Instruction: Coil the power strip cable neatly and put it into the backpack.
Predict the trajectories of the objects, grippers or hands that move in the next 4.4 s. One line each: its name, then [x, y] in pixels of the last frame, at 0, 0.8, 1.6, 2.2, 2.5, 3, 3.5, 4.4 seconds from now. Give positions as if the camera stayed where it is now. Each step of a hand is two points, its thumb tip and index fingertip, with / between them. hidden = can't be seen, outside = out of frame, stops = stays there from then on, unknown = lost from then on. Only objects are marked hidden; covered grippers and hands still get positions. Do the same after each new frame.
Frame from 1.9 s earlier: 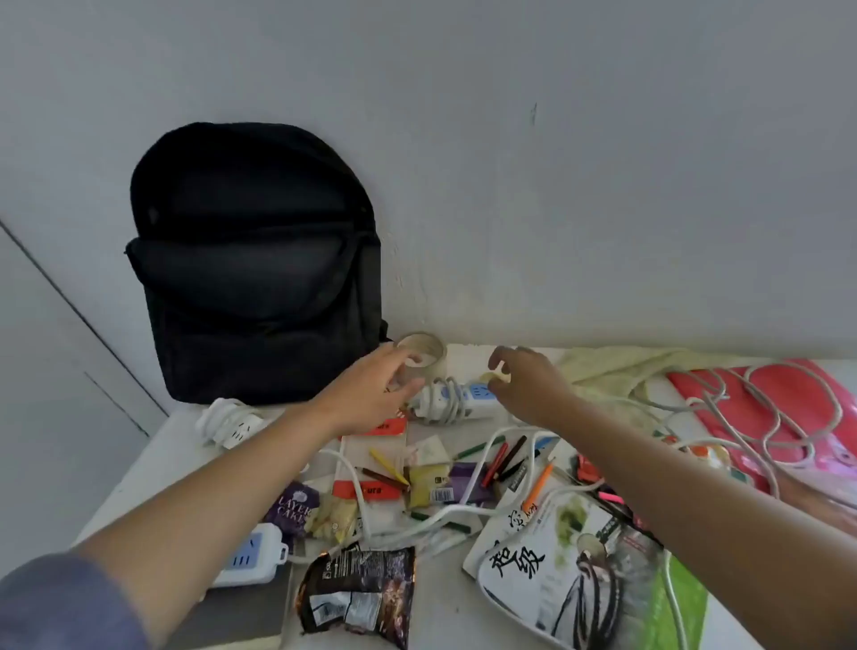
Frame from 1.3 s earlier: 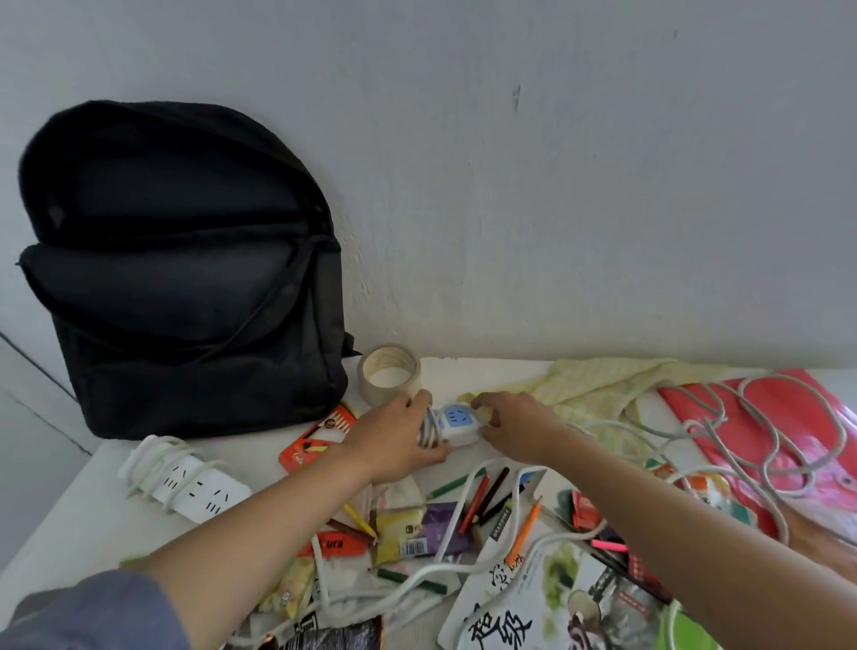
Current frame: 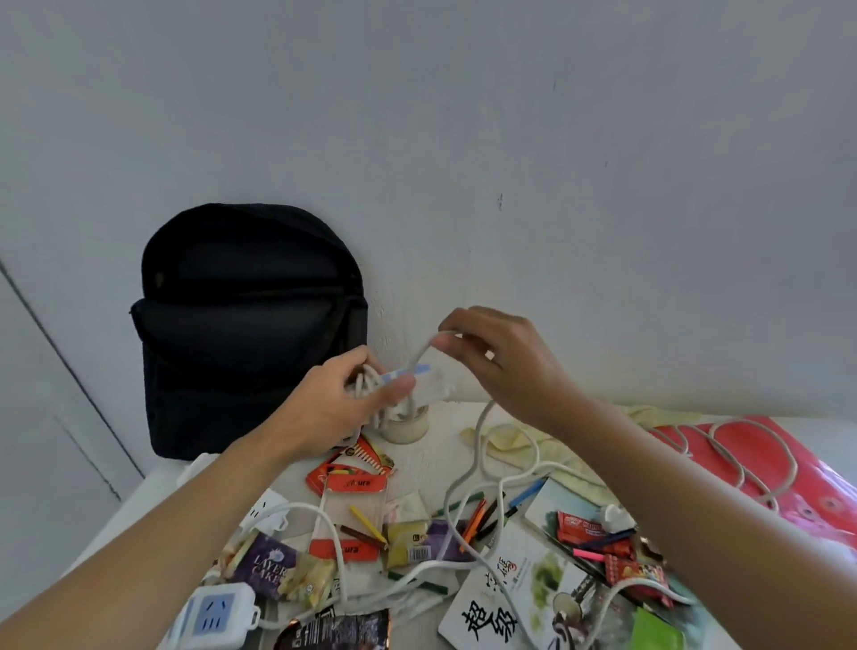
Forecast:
small white power strip with blue sockets and grey cord: [392, 387] [376, 336] [403, 342] [418, 374] [428, 378] [364, 290] [386, 366] [373, 300]
left hand: [415, 376]/[385, 391] [387, 299]/[358, 329] [401, 323]/[414, 319] [446, 407]/[415, 364] [466, 380]/[436, 363] [333, 229]/[379, 261] [425, 379]/[383, 363] [362, 247]/[369, 262]
right hand: [439, 332]/[440, 342] [431, 387]/[448, 401] [452, 299]/[440, 331] [435, 374]/[452, 359] [449, 322]/[458, 336] [467, 331]/[470, 354] [437, 369]/[472, 393] [443, 328]/[471, 376]

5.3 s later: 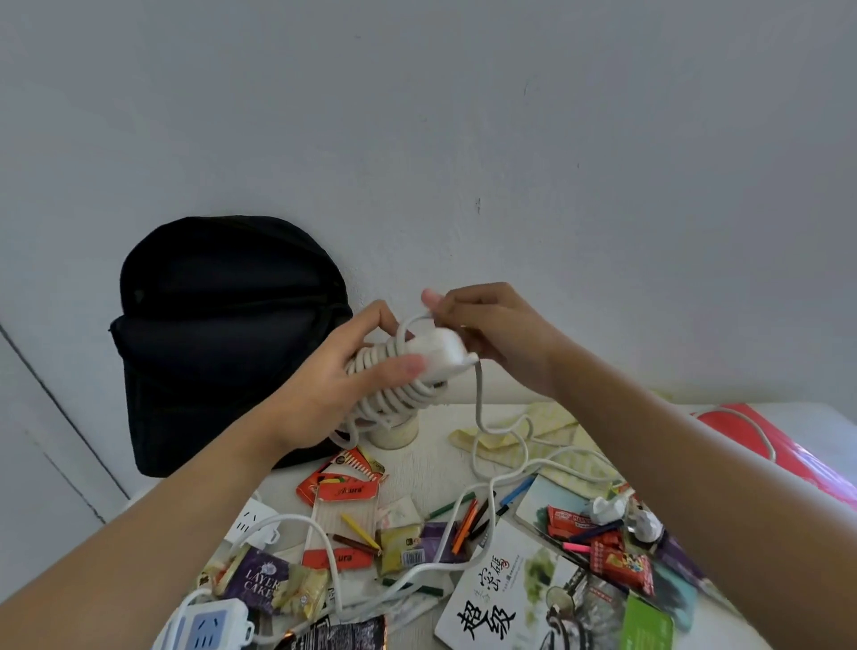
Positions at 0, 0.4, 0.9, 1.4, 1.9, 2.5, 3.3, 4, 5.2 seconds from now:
small white power strip with blue sockets and grey cord: [402, 375] [350, 301] [409, 381] [396, 351] [358, 333] [439, 396] [403, 373] [425, 406] [420, 377]
left hand: [423, 367]/[403, 357] [348, 248]/[344, 249] [450, 415]/[433, 361] [391, 324]/[395, 298] [382, 313]/[366, 304] [470, 416]/[427, 295] [430, 367]/[416, 343] [454, 425]/[424, 339] [462, 405]/[418, 347]
right hand: [422, 299]/[444, 342] [414, 360]/[454, 398] [418, 382]/[444, 348] [424, 312]/[424, 339] [412, 390]/[440, 402] [414, 351]/[426, 346] [434, 368]/[449, 353] [430, 357]/[414, 347] [423, 378]/[443, 341]

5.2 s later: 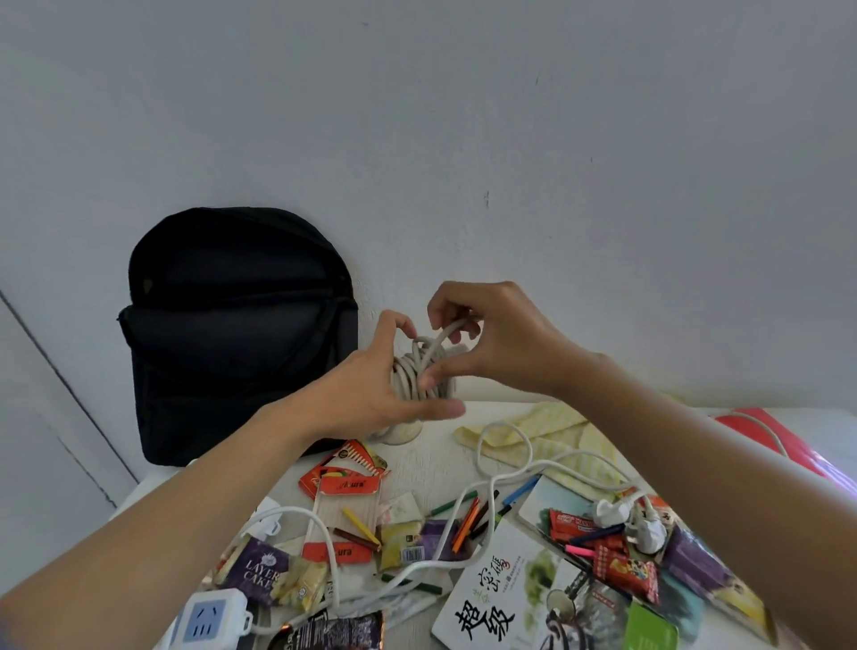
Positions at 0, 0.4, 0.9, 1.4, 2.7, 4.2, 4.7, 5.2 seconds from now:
small white power strip with blue sockets and grey cord: [420, 374] [439, 377] [410, 322] [415, 335] [347, 328] [178, 315] [203, 339] hidden
left hand: [462, 403]/[419, 343] [477, 403]/[458, 338] [395, 311]/[404, 291] [402, 309]/[404, 333] [296, 292]/[312, 308] [182, 358]/[159, 340] stops
right hand: [423, 375]/[444, 337] [405, 322]/[426, 330] [446, 328]/[441, 335] [452, 338]/[453, 360] [320, 316]/[348, 284] [156, 333]/[185, 303] [216, 343]/[203, 339] [208, 348]/[214, 359]

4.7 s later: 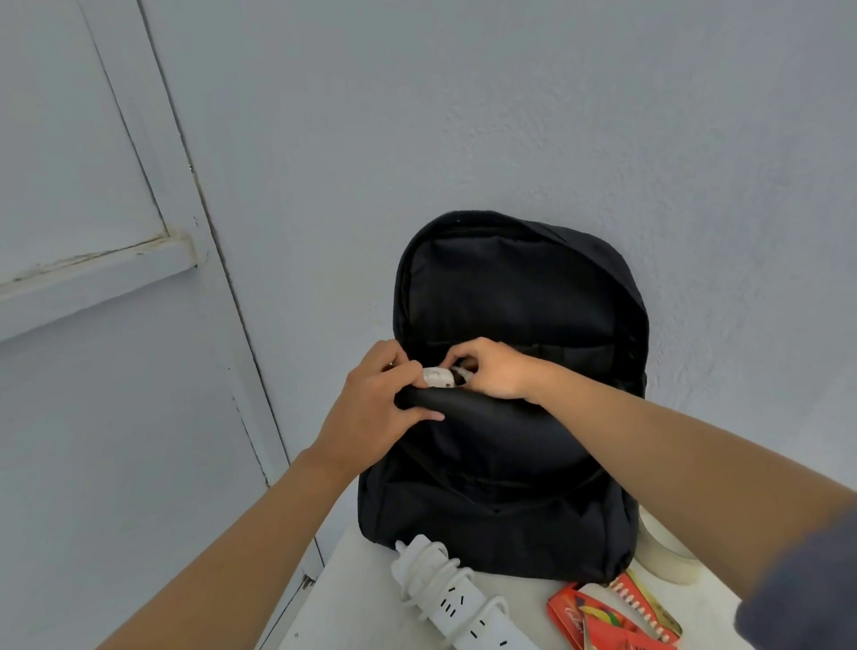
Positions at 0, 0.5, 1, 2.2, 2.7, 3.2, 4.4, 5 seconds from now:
long white power strip with white cord: [462, 607] [462, 607] [462, 607] [637, 626] outside outside outside outside
left hand: [438, 413]/[416, 393] [433, 413]/[412, 386] [418, 407]/[411, 366] [596, 617]/[628, 558] outside outside outside outside
right hand: [454, 387]/[439, 378] [442, 391]/[441, 402] [464, 359]/[457, 372] [695, 543]/[687, 579] outside outside outside outside

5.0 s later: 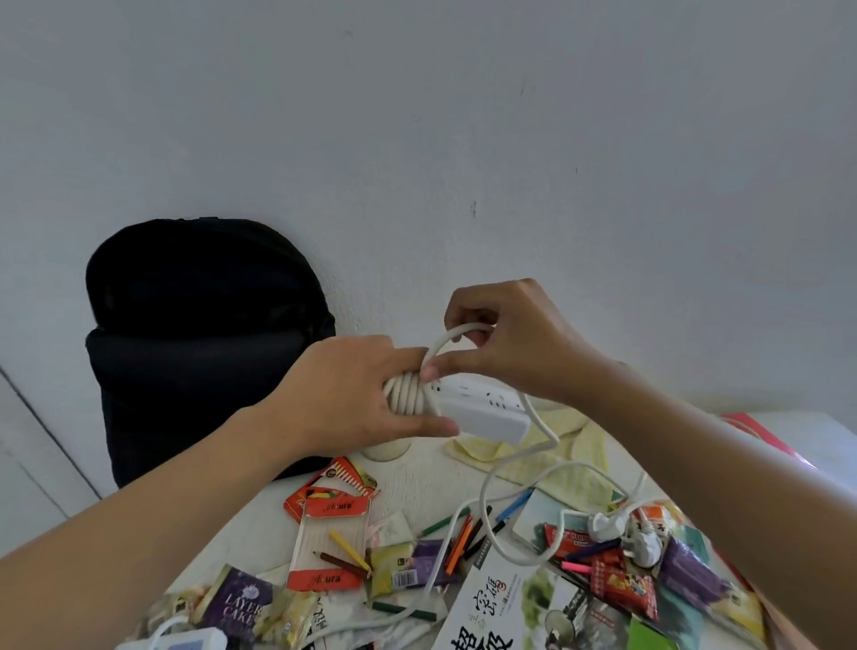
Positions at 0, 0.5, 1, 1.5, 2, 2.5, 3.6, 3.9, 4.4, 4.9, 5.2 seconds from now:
long white power strip with white cord: [449, 402] [457, 325] [380, 298] [441, 372] [448, 348] [427, 294] [429, 357] [452, 309] [396, 316] [438, 367] [418, 307]
left hand: [454, 424]/[431, 384] [421, 319]/[432, 330] [368, 292]/[367, 317] [436, 381]/[428, 354] [443, 345]/[434, 335] [404, 270]/[423, 293] [451, 381]/[439, 340] [436, 299]/[439, 309] [414, 324]/[397, 303] [444, 367]/[442, 349] [403, 275]/[420, 296]
right hand: [421, 373]/[464, 344] [466, 314]/[478, 333] [449, 372]/[477, 384] [422, 340]/[465, 328] [454, 305]/[475, 322] [464, 306]/[450, 322] [429, 366]/[461, 331] [483, 284]/[478, 290] [466, 339]/[484, 357] [457, 320]/[468, 338] [476, 314]/[481, 347]

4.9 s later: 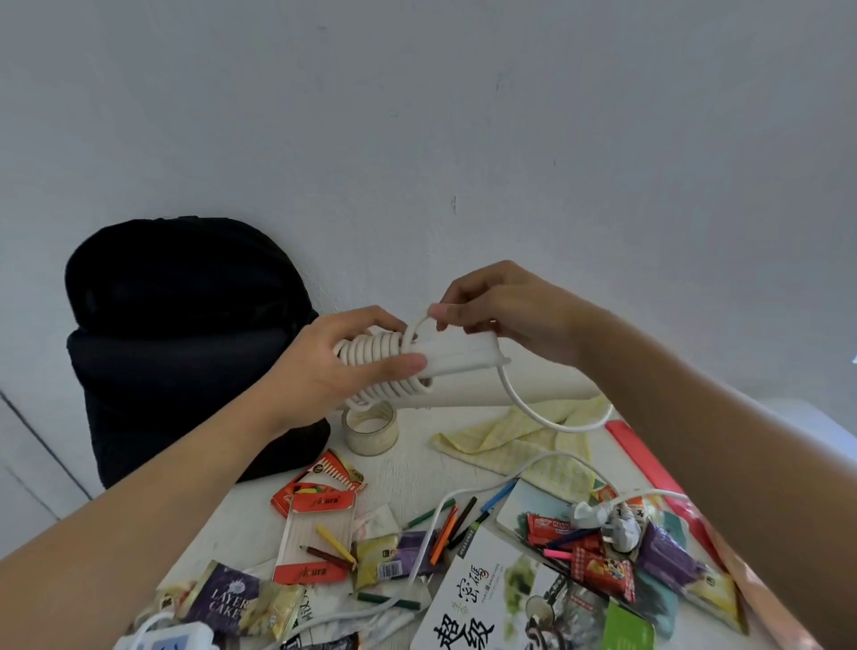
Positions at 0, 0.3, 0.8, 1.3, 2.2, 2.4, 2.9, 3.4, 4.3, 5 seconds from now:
long white power strip with white cord: [412, 360] [392, 302] [400, 347] [419, 369] [367, 320] [392, 331] [410, 331] [388, 271] [384, 302] [428, 342]
left hand: [417, 360]/[416, 343] [374, 270]/[395, 291] [423, 365]/[404, 328] [439, 390]/[430, 353] [382, 319]/[373, 297] [424, 345]/[418, 302] [438, 326]/[424, 304] [379, 229]/[403, 267] [396, 284]/[397, 255] [445, 360]/[443, 322]
right hand: [431, 314]/[443, 332] [451, 308]/[457, 340] [435, 347]/[443, 344] [414, 363]/[453, 353] [446, 301]/[462, 322] [433, 288]/[442, 306] [406, 272]/[462, 260] [475, 295]/[484, 329] [445, 299]/[465, 311] [438, 325]/[451, 306]

